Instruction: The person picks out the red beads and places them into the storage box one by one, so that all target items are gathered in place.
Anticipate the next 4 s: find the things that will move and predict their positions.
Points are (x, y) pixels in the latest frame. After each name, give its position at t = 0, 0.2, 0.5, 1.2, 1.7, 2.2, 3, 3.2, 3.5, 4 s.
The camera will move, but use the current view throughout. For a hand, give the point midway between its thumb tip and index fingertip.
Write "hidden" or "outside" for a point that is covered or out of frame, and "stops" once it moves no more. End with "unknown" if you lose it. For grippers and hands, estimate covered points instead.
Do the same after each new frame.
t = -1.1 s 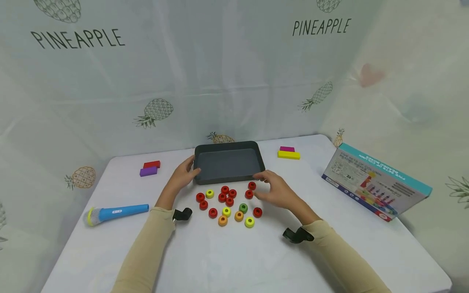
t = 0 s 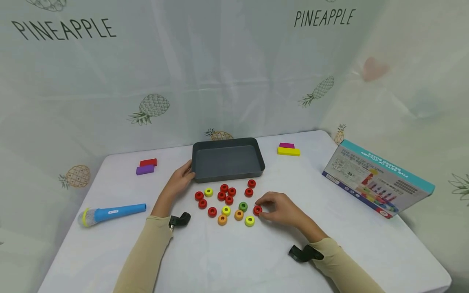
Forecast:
red bead: (257, 210) (257, 210) (255, 204) (244, 164) stops
right hand: (259, 214) (258, 214) (256, 207) (245, 167) (243, 166) (244, 168) (245, 164) (249, 162) (252, 167) (256, 183)

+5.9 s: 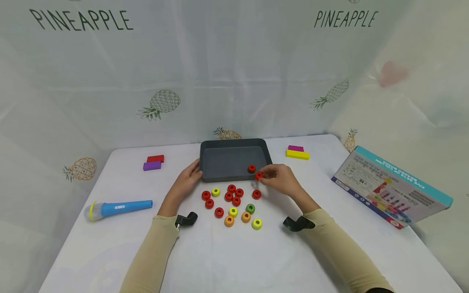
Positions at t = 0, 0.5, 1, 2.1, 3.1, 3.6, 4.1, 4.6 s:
red bead: (259, 176) (252, 164) (247, 157) stops
right hand: (261, 178) (254, 166) (250, 158) (250, 160) (255, 159) (260, 176) (258, 191) (258, 196)

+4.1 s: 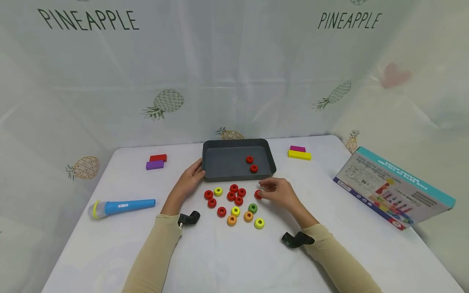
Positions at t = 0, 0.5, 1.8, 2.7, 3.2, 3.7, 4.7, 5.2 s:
red bead: (259, 195) (258, 194) (256, 187) (244, 165) (239, 166) stops
right hand: (260, 191) (260, 195) (257, 189) (244, 166) (239, 166) (238, 167) (239, 167) (242, 167)

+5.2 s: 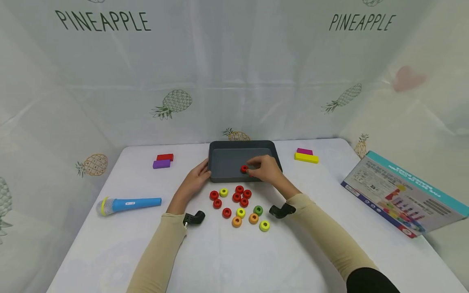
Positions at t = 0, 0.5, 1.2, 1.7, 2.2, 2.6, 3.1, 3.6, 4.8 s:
red bead: (247, 194) (247, 194) (248, 194) (247, 193) (248, 182) (247, 167) (243, 161) stops
right hand: (248, 168) (249, 180) (248, 196) (248, 197) (249, 185) (249, 169) (245, 162) stops

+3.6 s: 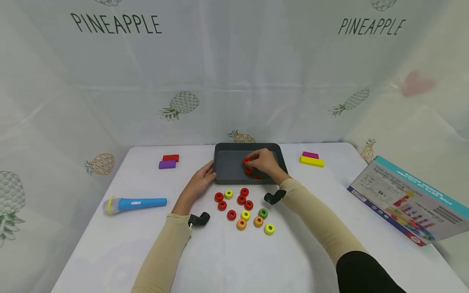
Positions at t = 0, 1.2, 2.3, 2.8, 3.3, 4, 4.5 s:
right hand: (247, 162) (248, 163) (251, 165) (249, 183) (250, 194) (247, 196) (246, 196)

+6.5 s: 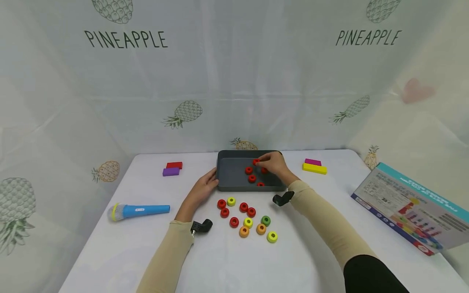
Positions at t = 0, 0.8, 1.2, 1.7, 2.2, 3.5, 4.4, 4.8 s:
red bead: (251, 212) (251, 212) (251, 212) (251, 212) (251, 212) (251, 211) (253, 208) (257, 195)
right hand: (258, 163) (259, 167) (260, 164) (260, 166) (258, 178) (251, 214) (253, 211) (257, 198)

